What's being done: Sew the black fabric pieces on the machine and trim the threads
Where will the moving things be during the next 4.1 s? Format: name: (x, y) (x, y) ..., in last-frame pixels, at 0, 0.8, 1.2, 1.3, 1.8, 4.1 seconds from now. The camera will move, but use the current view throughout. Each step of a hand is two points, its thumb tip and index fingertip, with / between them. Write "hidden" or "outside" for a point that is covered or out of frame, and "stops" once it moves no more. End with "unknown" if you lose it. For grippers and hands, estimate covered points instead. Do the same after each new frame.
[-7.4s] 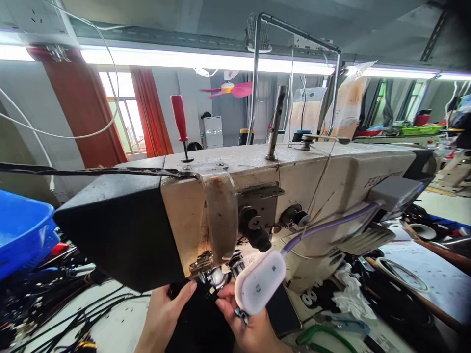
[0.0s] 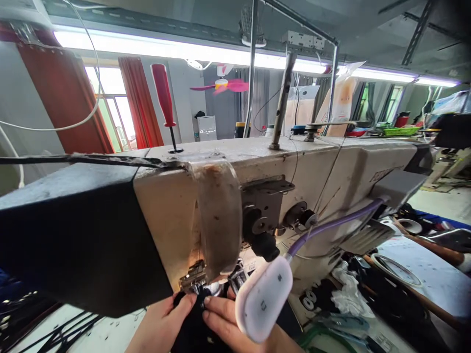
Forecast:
left hand: (196, 289)/(199, 302) (191, 291)/(191, 295) (190, 287)/(188, 300) unknown
right hand: (224, 313)/(208, 315) (210, 349)/(216, 341) unknown

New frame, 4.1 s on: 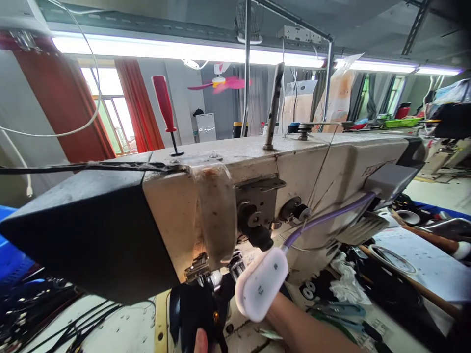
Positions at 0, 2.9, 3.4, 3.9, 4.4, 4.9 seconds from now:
small light blue thread snips: hidden (320, 305) (320, 305) outside outside outside

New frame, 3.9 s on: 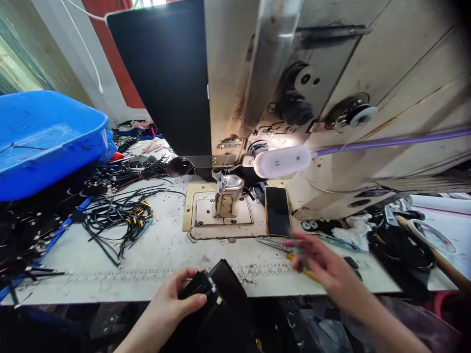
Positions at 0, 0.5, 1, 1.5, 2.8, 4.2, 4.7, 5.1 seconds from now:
black fabric piece: (219, 312) (198, 340) (200, 348) outside outside (206, 346) stops
scissors with green and yellow handles: (293, 251) (293, 251) (293, 251) (316, 280) outside hidden hidden hidden
small light blue thread snips: (279, 263) (214, 299) (225, 242) stops
left hand: (210, 293)/(205, 278) (192, 323)/(196, 294) outside/(194, 331) outside/(195, 330) outside/(199, 307) (194, 329)/(193, 305) (196, 330)/(197, 315) (197, 330)/(199, 317)

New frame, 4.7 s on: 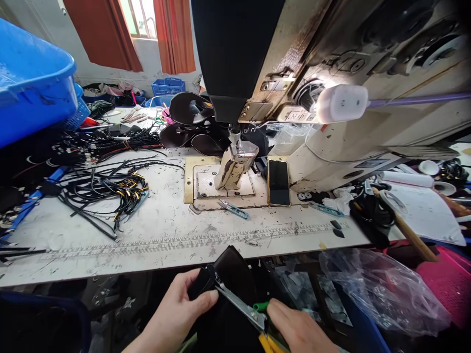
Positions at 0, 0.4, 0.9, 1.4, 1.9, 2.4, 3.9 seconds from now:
black fabric piece: (227, 299) (228, 298) (188, 316) (208, 323) (217, 332) (221, 334) (224, 333)
scissors with green and yellow handles: hidden hidden (249, 257) (263, 277) (266, 276) (265, 275) (281, 281)
left hand: (220, 288)/(214, 276) (222, 288)/(216, 277) (183, 272)/(196, 248) (205, 303)/(203, 296) (219, 305)/(214, 303) (219, 308)/(214, 301) (228, 304)/(222, 297)

